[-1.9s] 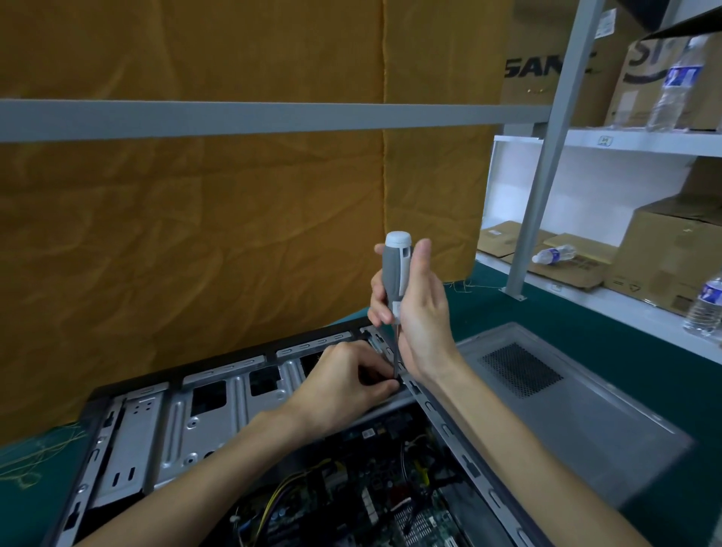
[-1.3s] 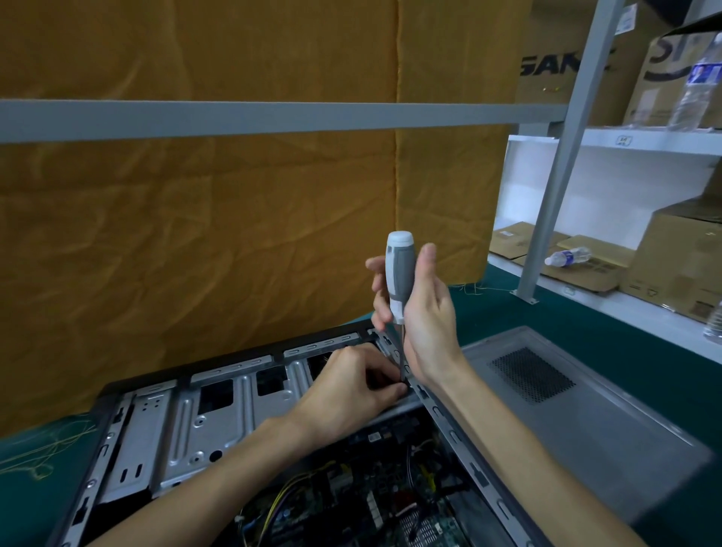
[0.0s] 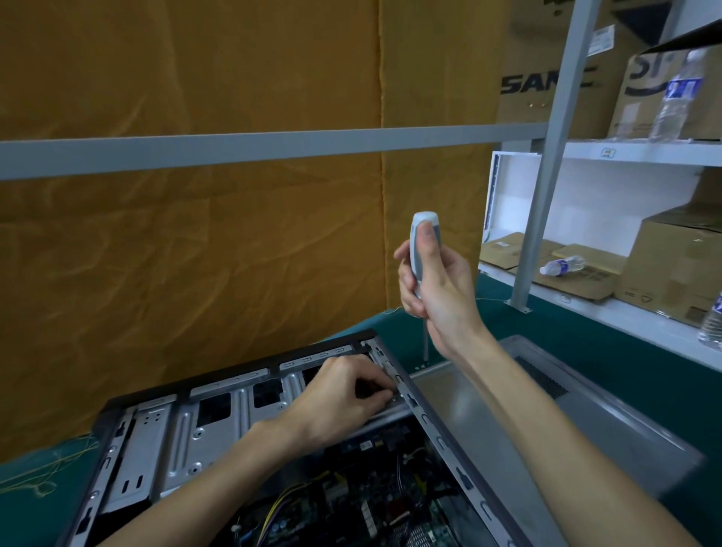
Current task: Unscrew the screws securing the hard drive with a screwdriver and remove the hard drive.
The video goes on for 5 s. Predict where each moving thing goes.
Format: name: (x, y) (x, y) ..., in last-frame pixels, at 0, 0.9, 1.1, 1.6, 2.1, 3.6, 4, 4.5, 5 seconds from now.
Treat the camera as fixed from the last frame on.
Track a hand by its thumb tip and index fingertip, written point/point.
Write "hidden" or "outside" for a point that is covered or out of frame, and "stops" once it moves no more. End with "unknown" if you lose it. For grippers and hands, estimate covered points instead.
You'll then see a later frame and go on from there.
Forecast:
grey and white screwdriver: (423, 262) (418, 344) (426, 335) (440, 347) (444, 373) hidden hidden (448, 415) (448, 415)
black drive cable: hidden hidden hidden (399, 460) (399, 460) (393, 484) (390, 483) (389, 488) (380, 491)
left hand: (391, 389)/(397, 391) (380, 341)/(393, 347) (377, 338)/(385, 350) (362, 361)/(367, 337) (360, 363)/(365, 337) (373, 446)/(376, 379) stops
right hand: (421, 224)/(396, 261) (388, 344)/(388, 346) (397, 336)/(401, 340) (438, 357)/(441, 358) (438, 382)/(443, 378) (398, 435)/(376, 445) (397, 443)/(375, 444) (398, 437)/(378, 442) (395, 428)/(375, 431)

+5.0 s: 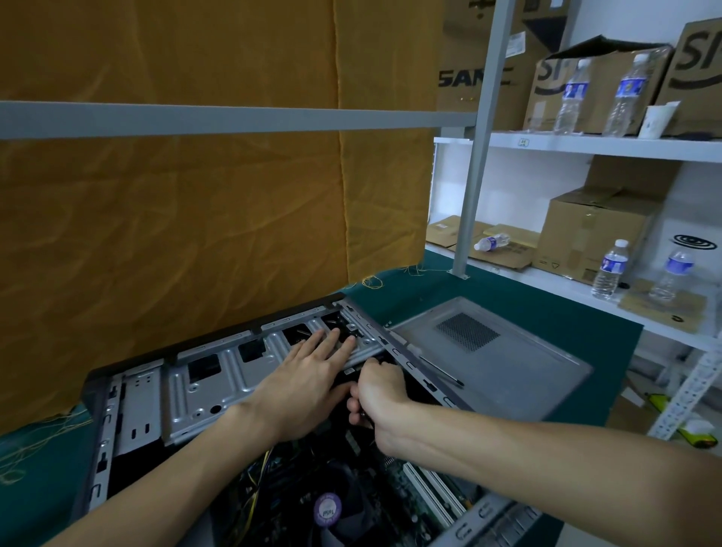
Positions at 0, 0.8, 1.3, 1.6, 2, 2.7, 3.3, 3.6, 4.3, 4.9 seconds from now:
hard drive: hidden hidden hidden hidden hidden (344, 385) (379, 400) (396, 371) (447, 305) (453, 317)
black drive cable: (363, 415) (377, 428) (381, 411) (383, 401) (386, 389) (401, 457) hidden hidden hidden hidden
left hand: (353, 378)/(354, 329) (356, 379)/(355, 330) (354, 378)/(355, 329) (353, 379)/(354, 329) (358, 380)/(355, 328) (327, 405)/(345, 335) (345, 420)/(377, 356) (356, 388)/(383, 317) (373, 314)/(370, 304) (376, 313)/(372, 302)
right hand: (372, 364)/(355, 368) (375, 370)/(363, 375) (373, 366)/(359, 368) (374, 366)/(363, 361) (372, 393)/(374, 412) (358, 392)/(348, 382) (418, 355)/(362, 409) unknown

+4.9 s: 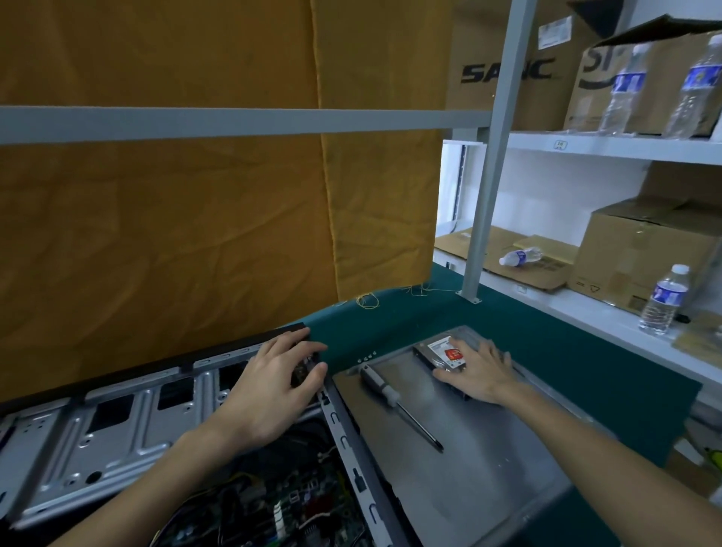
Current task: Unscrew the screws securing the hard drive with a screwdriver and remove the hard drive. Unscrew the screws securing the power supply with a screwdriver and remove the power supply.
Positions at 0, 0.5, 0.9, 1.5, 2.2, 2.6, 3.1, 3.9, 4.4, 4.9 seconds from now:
grey and white screwdriver: (387, 391) (387, 391) (387, 391) (387, 391) (359, 327) (305, 398) outside (192, 543) outside outside
hard drive: (446, 355) (462, 345) (452, 341) (453, 341) (469, 351) stops
left hand: (323, 359)/(328, 341) (324, 360)/(328, 342) (323, 360)/(329, 343) (323, 361)/(327, 341) (297, 385)/(310, 364) (169, 494)/(210, 466) outside outside outside outside
right hand: (434, 368)/(450, 338) (450, 359)/(467, 331) (442, 356)/(455, 326) (441, 350)/(462, 327) (357, 337)/(360, 353) (301, 345)/(268, 359) outside outside/(167, 530) outside outside

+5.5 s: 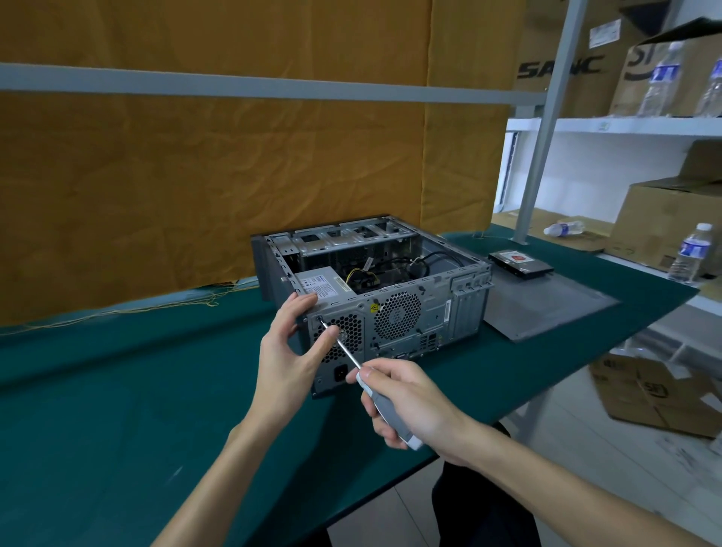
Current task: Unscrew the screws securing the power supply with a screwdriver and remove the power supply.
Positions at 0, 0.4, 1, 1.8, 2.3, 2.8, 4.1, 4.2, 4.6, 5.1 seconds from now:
grey and white screwdriver: (378, 397) (376, 398) (369, 394) (361, 393) (351, 408) (355, 407) (359, 401) (364, 398) (363, 402) (365, 391)
left hand: (333, 327)/(318, 296) (336, 330)/(320, 299) (341, 325)/(353, 344) (336, 328)/(357, 333) (338, 326)/(357, 337) (340, 328)/(348, 335) (334, 327)/(342, 333) (334, 331)/(345, 330) (338, 329)/(352, 324) (331, 323)/(350, 319)
right hand: (359, 370)/(347, 383) (361, 372)/(347, 385) (343, 350)/(324, 374) (336, 373)/(319, 397) (320, 388)/(319, 403) (326, 383)/(333, 391) (325, 378)/(314, 388) (334, 362)/(310, 386) (327, 368)/(312, 399) (349, 361)/(316, 394)

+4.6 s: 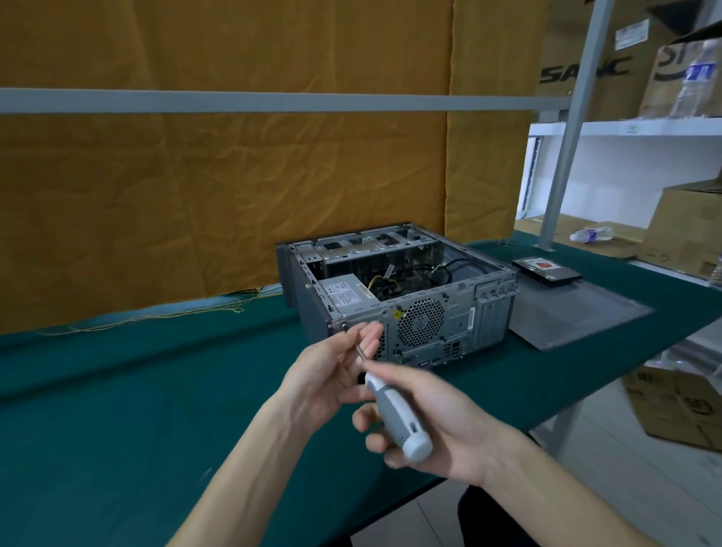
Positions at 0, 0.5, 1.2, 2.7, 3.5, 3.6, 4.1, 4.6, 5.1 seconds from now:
grey and white screwdriver: (391, 407) (393, 396) (385, 401) (430, 438) (406, 431) (405, 430) (401, 431) (384, 454) (378, 457)
small silver screw: hidden hidden (348, 327) hidden (344, 422) (344, 422) (344, 422) hidden hidden
left hand: (362, 335)/(376, 330) (355, 329)/(374, 325) (352, 316)/(365, 324) (332, 389)/(335, 387) (343, 388)/(350, 401) (348, 387)/(352, 398) (354, 386)/(351, 395) (357, 386)/(356, 409) (359, 394)/(369, 407)
right hand: (354, 373)/(339, 403) (375, 366)/(344, 398) (358, 381)/(359, 399) (419, 450)/(421, 440) (396, 439)/(399, 435) (394, 437)/(397, 434) (390, 439)/(394, 439) (357, 423)/(355, 439) (359, 432)/(341, 469)

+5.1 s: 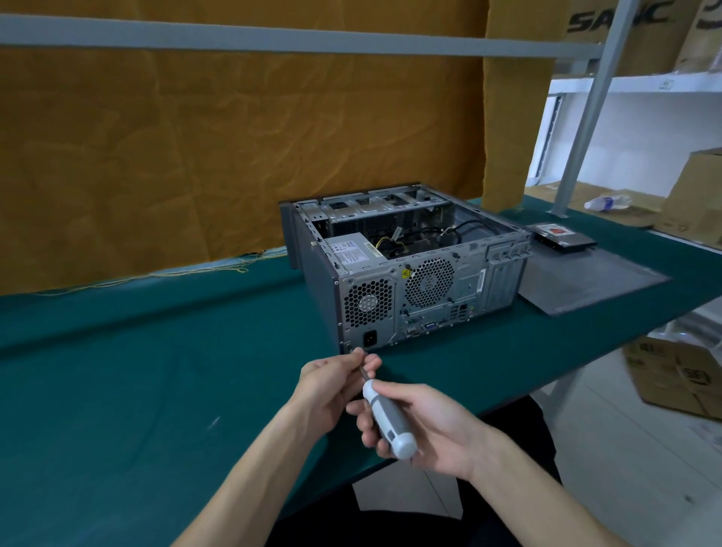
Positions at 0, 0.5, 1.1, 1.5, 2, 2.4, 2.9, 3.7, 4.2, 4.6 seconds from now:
grey and white screwdriver: (384, 412) (390, 409) (374, 430) (383, 418) (371, 426) (378, 424) (366, 427) (387, 415) (388, 415) (393, 407)
left hand: (365, 353)/(375, 365) (363, 356)/(383, 361) (368, 364)/(382, 372) (365, 361)/(380, 368) (369, 367)/(375, 372) (365, 365)/(368, 372) (362, 367)/(376, 367) (363, 361)/(381, 364) (363, 362)/(375, 363) (357, 358)/(370, 363)
right hand: (366, 387)/(347, 421) (364, 381)/(348, 416) (362, 411)/(357, 420) (361, 405)/(352, 417) (352, 409)/(357, 417) (354, 412)/(355, 419) (352, 405)/(344, 416) (366, 385)/(353, 411) (371, 399)/(359, 412) (373, 393)/(364, 398)

